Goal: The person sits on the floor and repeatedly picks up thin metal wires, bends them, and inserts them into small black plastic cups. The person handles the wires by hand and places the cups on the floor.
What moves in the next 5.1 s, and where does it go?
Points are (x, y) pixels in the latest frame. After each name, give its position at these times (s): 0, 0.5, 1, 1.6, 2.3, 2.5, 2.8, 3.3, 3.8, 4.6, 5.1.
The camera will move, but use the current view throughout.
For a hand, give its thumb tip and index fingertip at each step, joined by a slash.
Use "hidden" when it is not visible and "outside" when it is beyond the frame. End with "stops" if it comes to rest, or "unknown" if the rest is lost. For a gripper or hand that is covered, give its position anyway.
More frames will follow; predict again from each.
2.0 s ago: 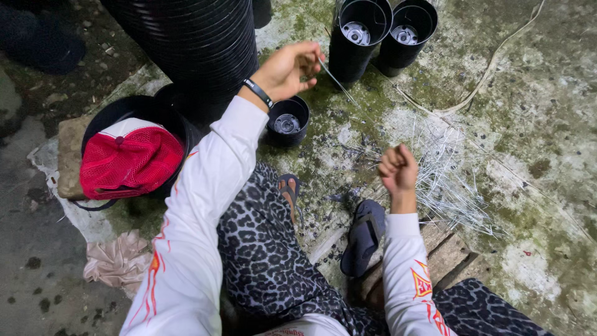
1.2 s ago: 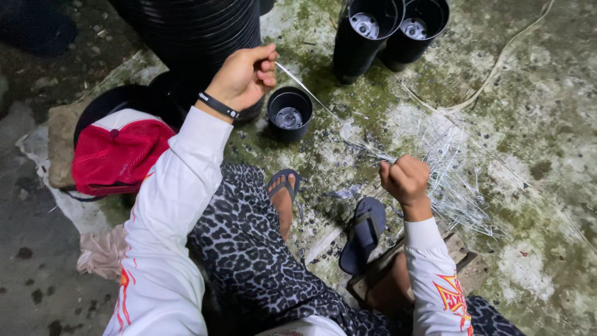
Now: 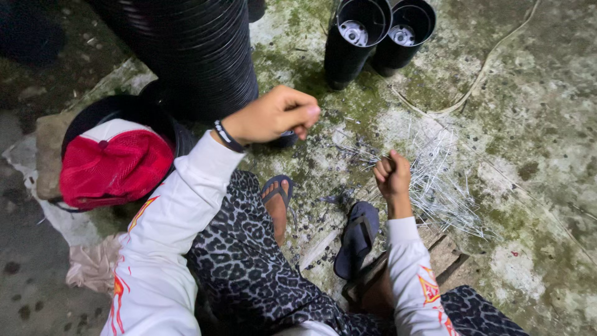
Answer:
thin metal wire hanger: (353, 136) (356, 150) (366, 152) (366, 150) (363, 146) (363, 144) (358, 114) (366, 127) (369, 141) (364, 137) (370, 140)
left hand: (317, 112)/(301, 131) (302, 152)/(296, 156) (353, 172)/(348, 170) (362, 157)/(362, 152) (353, 153)/(352, 150) (356, 149)/(352, 148) (356, 115)/(353, 114) (363, 133)/(362, 129) (363, 151)/(367, 145) (356, 132)/(355, 129) (365, 142)/(367, 137)
right hand: (395, 152)/(397, 168) (424, 141)/(430, 142) (385, 139)/(402, 134) (370, 147)/(371, 149) (368, 149)/(367, 152) (371, 145)/(370, 147) (347, 156)/(347, 156) (365, 149)/(363, 152) (355, 161)/(364, 157) (372, 157)/(375, 162) (363, 157)/(366, 163)

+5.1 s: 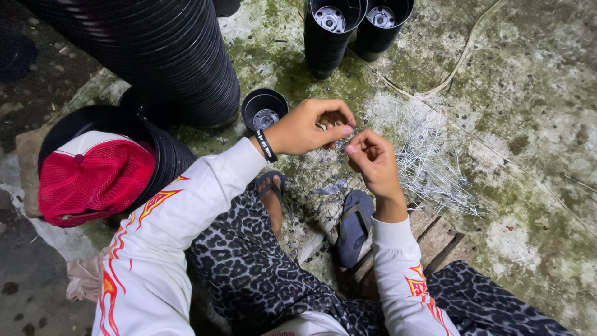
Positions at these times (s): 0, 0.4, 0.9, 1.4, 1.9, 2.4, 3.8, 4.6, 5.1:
thin metal wire hanger: (354, 129) (355, 126) (352, 119) (340, 106) (330, 98) (318, 86) (327, 92) (364, 148) (366, 149)
left hand: (349, 132)/(351, 127) (350, 128)/(348, 128) (342, 117)/(343, 116) (339, 102)/(341, 102) (330, 92)/(334, 89) (314, 76)/(324, 72) (321, 89)/(328, 78) (355, 152)/(359, 144) (359, 156)/(358, 158)
right hand: (349, 147)/(353, 153) (342, 150)/(346, 153) (353, 145)/(357, 150) (353, 142)/(352, 148) (334, 153)/(331, 151) (397, 129)/(395, 125) (356, 141)/(357, 130) (375, 136)/(375, 125) (376, 143)/(382, 132)

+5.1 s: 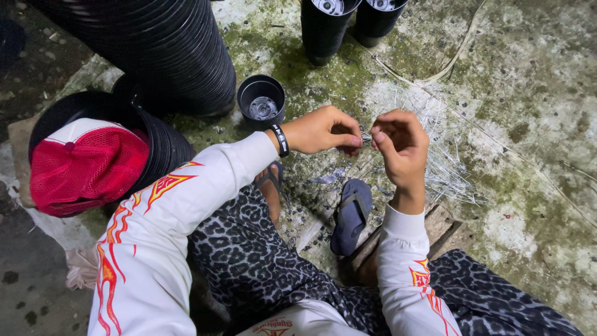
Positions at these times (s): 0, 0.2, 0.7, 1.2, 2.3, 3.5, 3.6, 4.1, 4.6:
thin metal wire hanger: (366, 137) (366, 137) (366, 138) (368, 138) (361, 129) (364, 129) (364, 132) (362, 119) (361, 121)
left hand: (359, 144)/(358, 147) (359, 144)/(357, 149) (354, 154)/(356, 151) (357, 142)/(352, 138) (357, 128)/(359, 123) (358, 132)/(361, 128) (359, 135)/(360, 132) (360, 115)/(362, 107) (356, 125)/(362, 110)
right hand: (377, 131)/(383, 120) (374, 141)/(375, 137) (384, 130)/(380, 134) (390, 118)/(395, 138) (366, 120)/(367, 120) (369, 124)/(369, 125) (369, 125)/(370, 127) (360, 128)/(357, 130) (357, 126)/(356, 128)

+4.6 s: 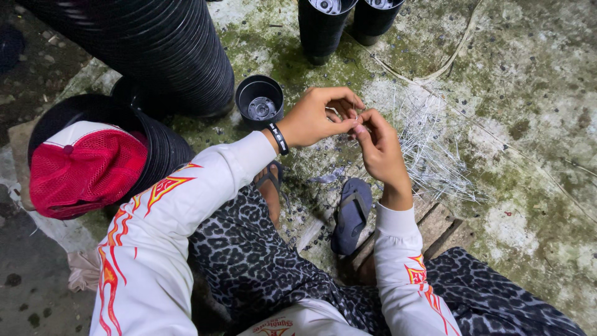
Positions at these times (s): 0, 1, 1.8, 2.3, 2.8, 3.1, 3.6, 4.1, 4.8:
thin metal wire hanger: (359, 119) (357, 122) (358, 122) (360, 122) (359, 117) (356, 114) (329, 79) (308, 62) (296, 54)
left hand: (355, 124)/(360, 108) (348, 124)/(363, 111) (355, 123)/(362, 107) (357, 126)/(363, 113) (357, 119)/(360, 111) (350, 115)/(355, 106) (326, 71)/(331, 65) (292, 35)/(296, 34) (269, 29)/(271, 30)
right hand: (355, 125)/(354, 126) (353, 131)/(364, 126) (362, 131)/(361, 121) (360, 136)/(358, 132) (359, 124)/(360, 124) (360, 123)/(360, 123) (354, 140)/(349, 144) (353, 147)/(352, 156) (370, 119)/(370, 112)

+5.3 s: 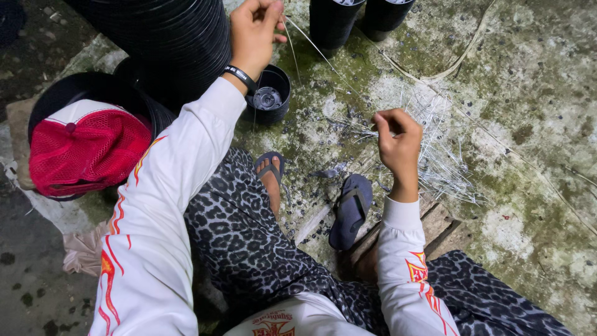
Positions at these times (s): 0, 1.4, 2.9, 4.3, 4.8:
thin metal wire hanger: (310, 45) (362, 111) (404, 86) (415, 113) (410, 96)
left hand: (280, 3)/(282, 10) (362, 115)/(365, 101) (325, 55)/(326, 46) (273, 110)/(275, 112) (277, 94)/(277, 99)
right hand: (378, 116)/(376, 118) (363, 113)/(363, 108) (478, 116)/(467, 121) (470, 110)/(463, 118) (489, 107)/(482, 116)

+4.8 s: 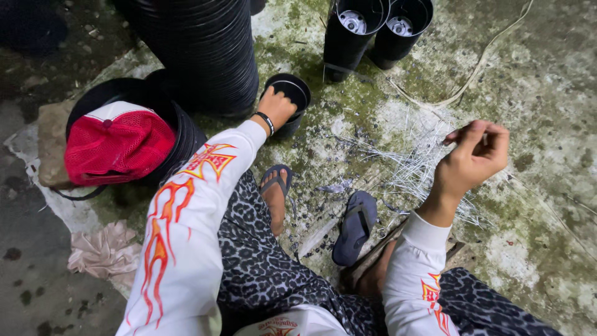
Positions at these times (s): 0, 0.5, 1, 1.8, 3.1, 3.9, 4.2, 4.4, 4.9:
thin metal wire hanger: (410, 107) (451, 114) (366, 135) (370, 164) (354, 110) (354, 116) (356, 118) (359, 116) (362, 115)
small black plastic cup: (286, 98) (341, 155) (339, 239) (338, 227) (338, 227) (331, 222) (329, 223) (328, 223) (330, 219)
left hand: (288, 108)/(287, 112) (312, 146)/(320, 148) (303, 218)/(310, 217) (260, 186)/(269, 181) (270, 161)/(281, 157) (303, 153)/(314, 150) stops
right hand: (482, 118)/(476, 127) outside outside outside/(582, 104) (438, 219)/(425, 210) (387, 220)/(386, 212) (382, 222)/(381, 212) (386, 220)/(381, 210) (390, 205)/(390, 202)

